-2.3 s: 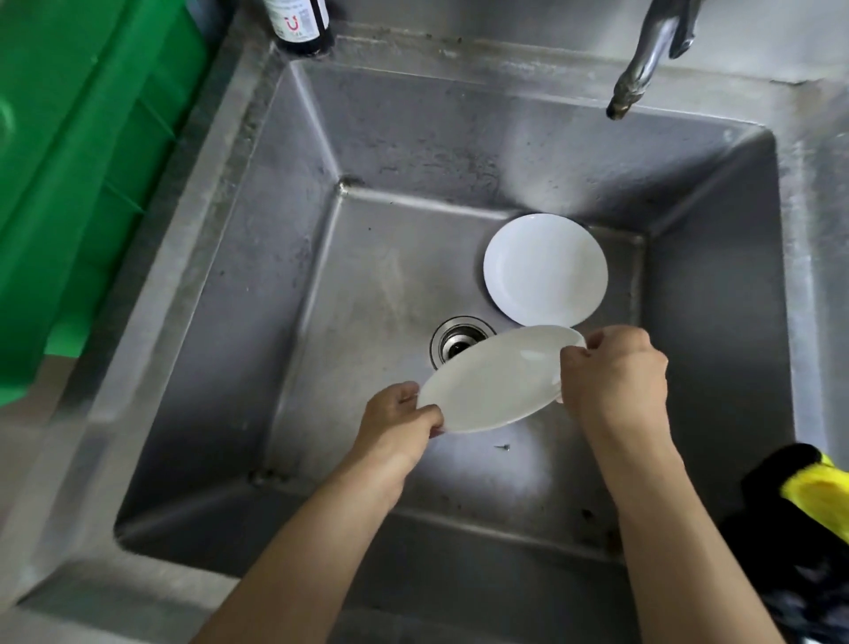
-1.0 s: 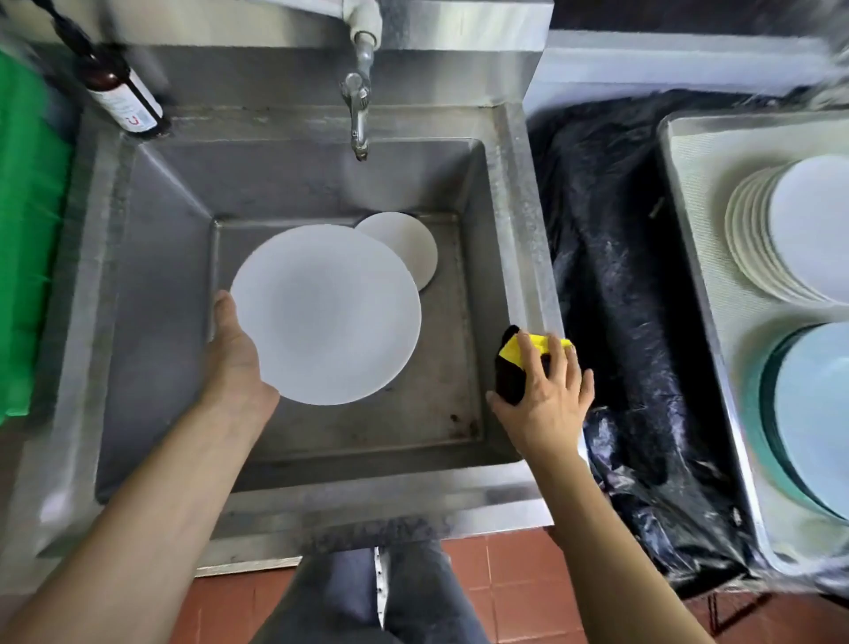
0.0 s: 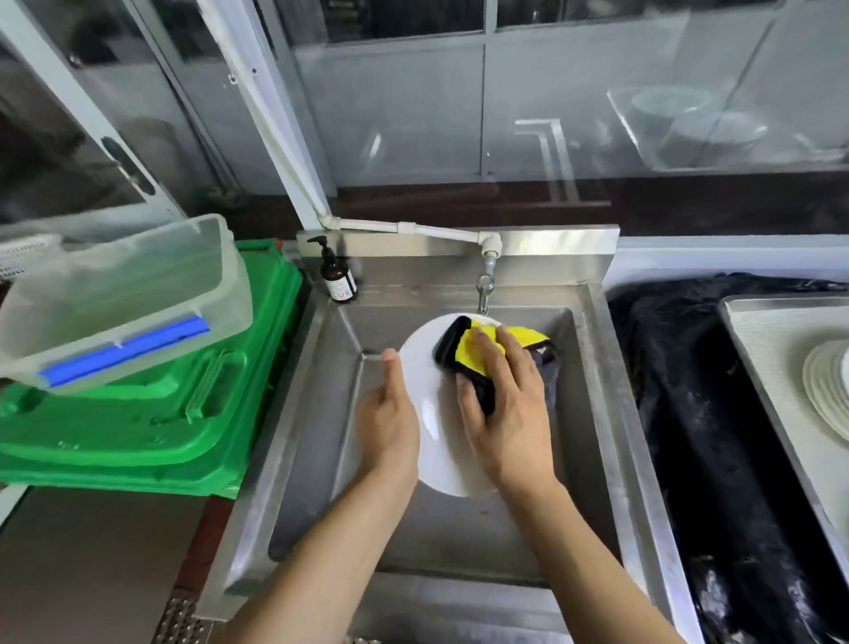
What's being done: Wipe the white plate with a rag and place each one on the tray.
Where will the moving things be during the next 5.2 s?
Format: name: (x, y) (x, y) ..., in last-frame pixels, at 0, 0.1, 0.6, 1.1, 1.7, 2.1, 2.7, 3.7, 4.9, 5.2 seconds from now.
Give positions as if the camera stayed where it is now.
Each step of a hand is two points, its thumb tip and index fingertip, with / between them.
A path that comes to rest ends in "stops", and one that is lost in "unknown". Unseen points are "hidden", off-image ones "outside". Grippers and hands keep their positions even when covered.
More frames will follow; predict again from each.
white plate: (458, 405) (465, 398) (439, 384) (430, 376) (425, 358) (423, 366) (430, 350) (428, 367) (408, 347) (419, 357)
black and yellow rag: (497, 359) (481, 366) (465, 346) (441, 341) (444, 371) (467, 377) (438, 371) (442, 366) (435, 400) (459, 450)
left hand: (384, 349)/(414, 396) (377, 347)/(411, 388) (361, 333)/(389, 382) (351, 325)/(384, 367) (343, 322)/(377, 350) (340, 320)/(372, 352) (349, 318)/(393, 349) (339, 327)/(385, 367) (330, 309)/(359, 336) (344, 331)/(369, 342)
right hand: (454, 381)/(469, 338) (412, 398)/(420, 353) (420, 351)/(420, 315) (401, 356)/(398, 323) (383, 392)/(372, 357) (460, 394)/(451, 367) (392, 376)/(382, 345) (402, 366)/(396, 342) (438, 414)/(425, 387) (453, 389)/(463, 377)

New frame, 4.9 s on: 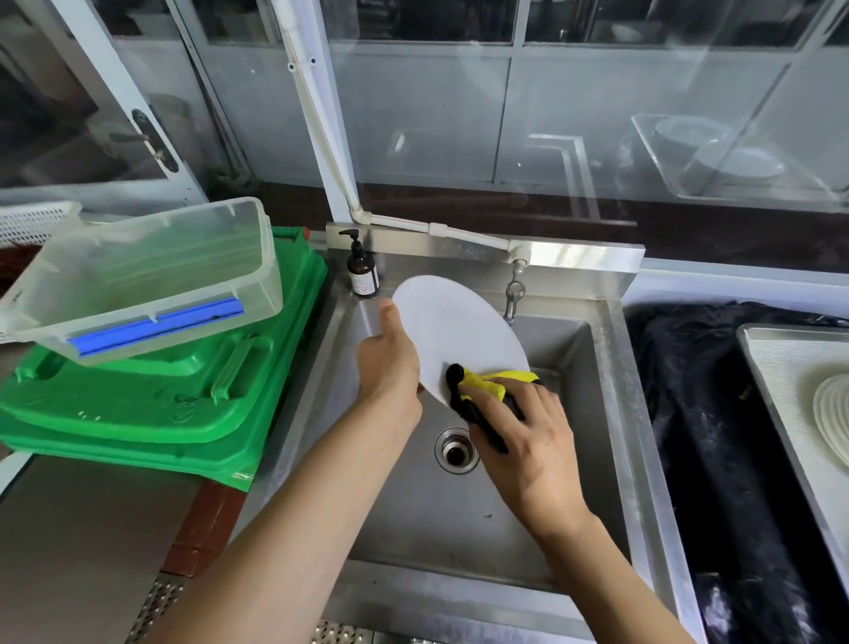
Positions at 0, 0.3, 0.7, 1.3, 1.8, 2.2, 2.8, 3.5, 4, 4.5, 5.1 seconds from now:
white plate: (458, 345) (475, 356) (479, 355) (468, 371) (476, 391) (474, 389) (472, 345) (481, 345) (475, 361) (479, 360) (479, 334)
black and yellow rag: (488, 398) (514, 448) (525, 450) (589, 415) (508, 324) (487, 319) (502, 401) (490, 365) (499, 329) (510, 295) (481, 392)
left hand: (384, 301)/(411, 331) (391, 325)/(413, 337) (397, 325)/(414, 332) (405, 319)/(413, 322) (440, 323)/(454, 329) (443, 315)/(458, 325) (413, 294)/(423, 298) (427, 295)/(443, 296) (427, 306)/(446, 305) (422, 302)/(439, 301) (415, 292)/(428, 294)
right hand: (485, 412)/(476, 385) (508, 390)/(516, 379) (538, 387)/(531, 371) (622, 356)/(613, 352) (504, 317)/(502, 297) (485, 331)/(488, 290) (494, 428)/(490, 391) (483, 374)/(480, 337) (499, 342)/(499, 307) (521, 300)/(509, 267) (458, 419)/(450, 388)

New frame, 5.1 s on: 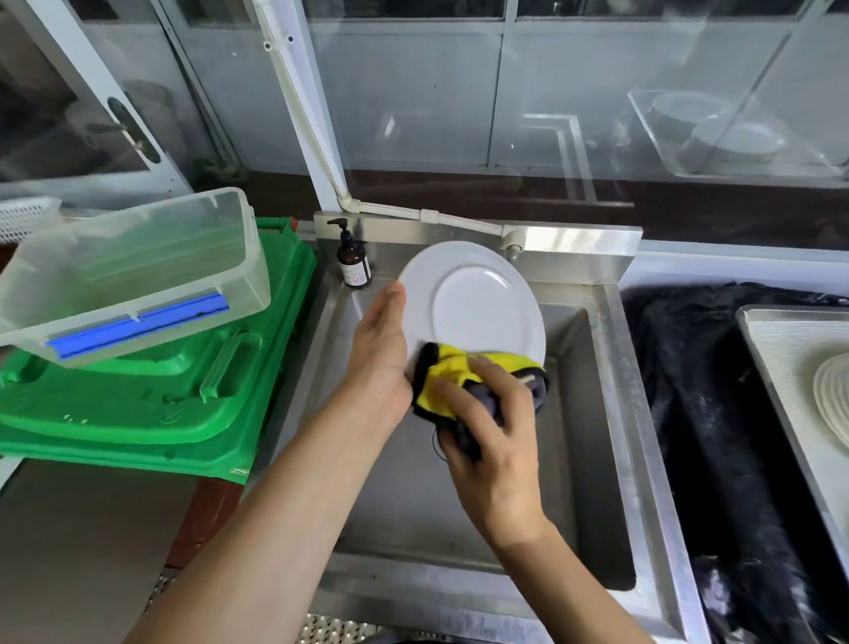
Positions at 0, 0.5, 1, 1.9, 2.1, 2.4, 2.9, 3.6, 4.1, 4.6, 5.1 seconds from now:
white plate: (471, 325) (469, 339) (478, 346) (500, 327) (513, 342) (537, 391) (572, 414) (563, 428) (696, 447) outside outside
black and yellow rag: (471, 389) (469, 389) (478, 380) (527, 421) (600, 417) (633, 491) (644, 528) stops
left hand: (403, 284)/(416, 285) (404, 295)/(420, 299) (414, 309)/(438, 312) (444, 294)/(447, 294) (456, 305)/(460, 303) (473, 345)/(475, 349) (495, 361)/(534, 363) (465, 391)/(482, 398) (595, 395)/(608, 398) (806, 409)/(796, 407) outside
right hand: (450, 415)/(441, 383) (440, 412)/(431, 378) (452, 382)/(442, 350) (550, 423)/(539, 393) (620, 438)/(616, 409) (618, 512)/(635, 469) (613, 456)/(624, 409) (644, 415)/(638, 420) (814, 467)/(773, 452) outside outside

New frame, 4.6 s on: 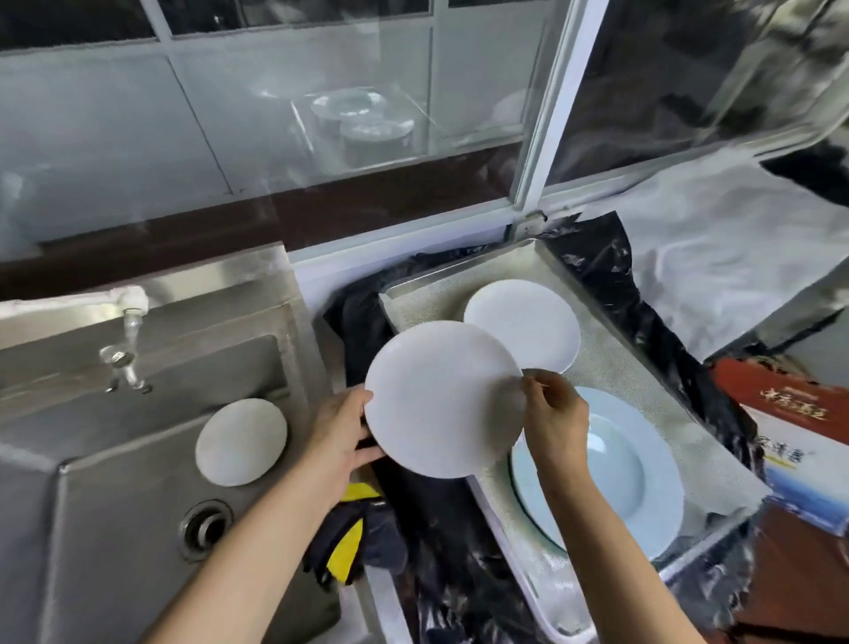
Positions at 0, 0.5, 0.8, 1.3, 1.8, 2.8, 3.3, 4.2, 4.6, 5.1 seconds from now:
white plate: (444, 398) (515, 342) (517, 336) (519, 334) (498, 323) stops
white plate: (241, 442) (241, 442) (241, 442) (241, 442) (241, 442) (241, 442) (241, 442) (172, 520) (165, 551) (136, 545)
left hand: (372, 391)/(381, 386) (462, 338)/(474, 336) (474, 337)/(485, 337) (474, 334)/(480, 340) (396, 370)/(412, 353) (149, 523)/(163, 505) (200, 473)/(200, 464) (138, 574)/(138, 556) (124, 596)/(128, 592) (65, 572)/(97, 561)
right hand: (535, 379)/(524, 372) (586, 328)/(575, 326) (581, 321)/(578, 338) (574, 329)/(568, 325) (479, 351)/(470, 335) (239, 476)/(236, 462) (287, 432)/(293, 425) (237, 484)/(231, 492) (229, 509)/(231, 524) (212, 559)/(217, 540)

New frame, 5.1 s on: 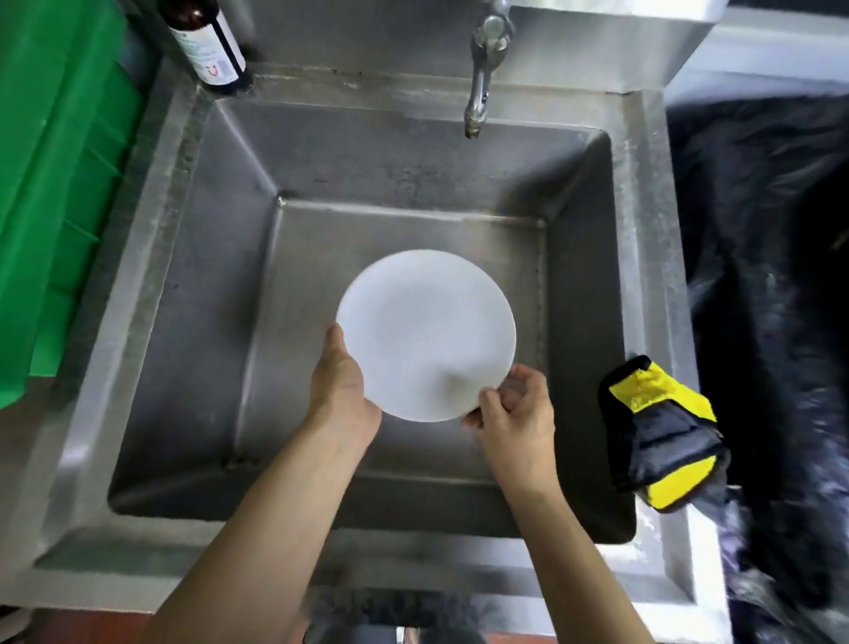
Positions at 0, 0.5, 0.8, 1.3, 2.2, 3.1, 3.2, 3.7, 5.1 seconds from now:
white plate: (426, 335) (448, 363) (479, 405) (552, 422) (491, 290) (352, 190) (382, 157) (389, 137) (349, 81)
black and yellow rag: (666, 436) (634, 396) (629, 397) (731, 275) (503, 215) (459, 195) (420, 204) (380, 299) (386, 212)
left hand: (332, 320)/(363, 325) (343, 320)/(365, 328) (350, 328)/(371, 343) (383, 302)/(386, 301) (187, 90)/(315, 159) outside/(125, 37) outside/(157, 19) outside/(173, 32) outside
right hand: (491, 393)/(502, 374) (621, 436)/(655, 385) (623, 452)/(654, 391) (765, 341)/outside (342, 212)/(349, 19) (398, 145)/(419, 40) (308, 192)/(334, 61) (180, 342)/(189, 178) (64, 239)/(69, 52)

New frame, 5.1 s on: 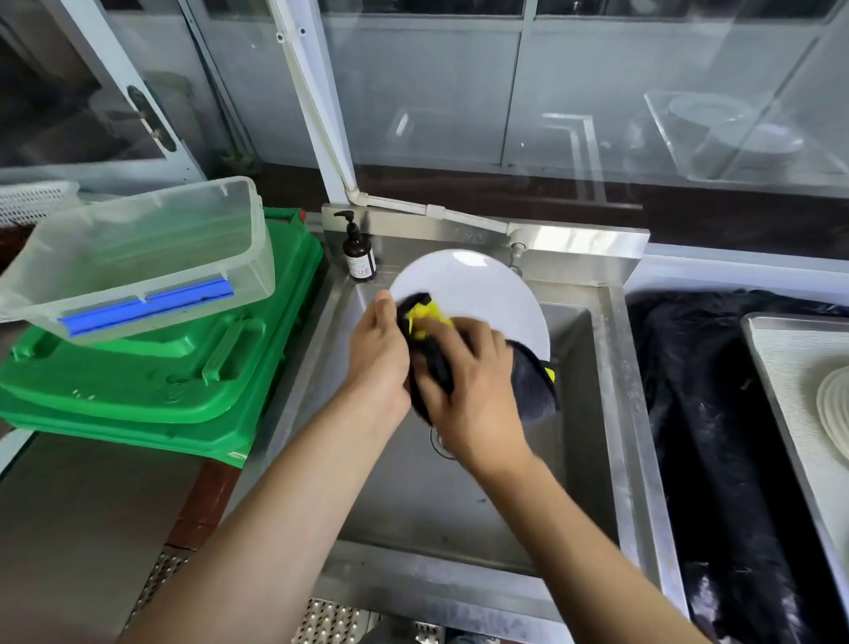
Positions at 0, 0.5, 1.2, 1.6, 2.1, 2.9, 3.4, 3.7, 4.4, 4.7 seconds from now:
white plate: (468, 332) (469, 350) (461, 331) (450, 320) (488, 327) (464, 344) (454, 352) (474, 324) (462, 327) (485, 366)
black and yellow rag: (471, 361) (501, 300) (454, 394) (500, 395) (539, 425) (518, 295) (446, 275) (449, 294) (529, 371) (526, 286)
left hand: (382, 295)/(411, 307) (387, 293)/(399, 291) (368, 295)/(390, 297) (401, 285)/(422, 296) (410, 306)/(429, 312) (430, 280)/(439, 275) (421, 279)/(441, 277) (429, 286)/(447, 286) (399, 279)/(414, 280) (425, 307)/(441, 307)
right hand: (416, 368)/(418, 332) (488, 289)/(496, 265) (464, 405)/(449, 367) (479, 379)/(492, 351) (542, 355)/(549, 334) (511, 292)/(522, 255) (449, 278)/(449, 242) (427, 305)/(432, 265) (547, 350)/(546, 327) (530, 292)/(523, 248)

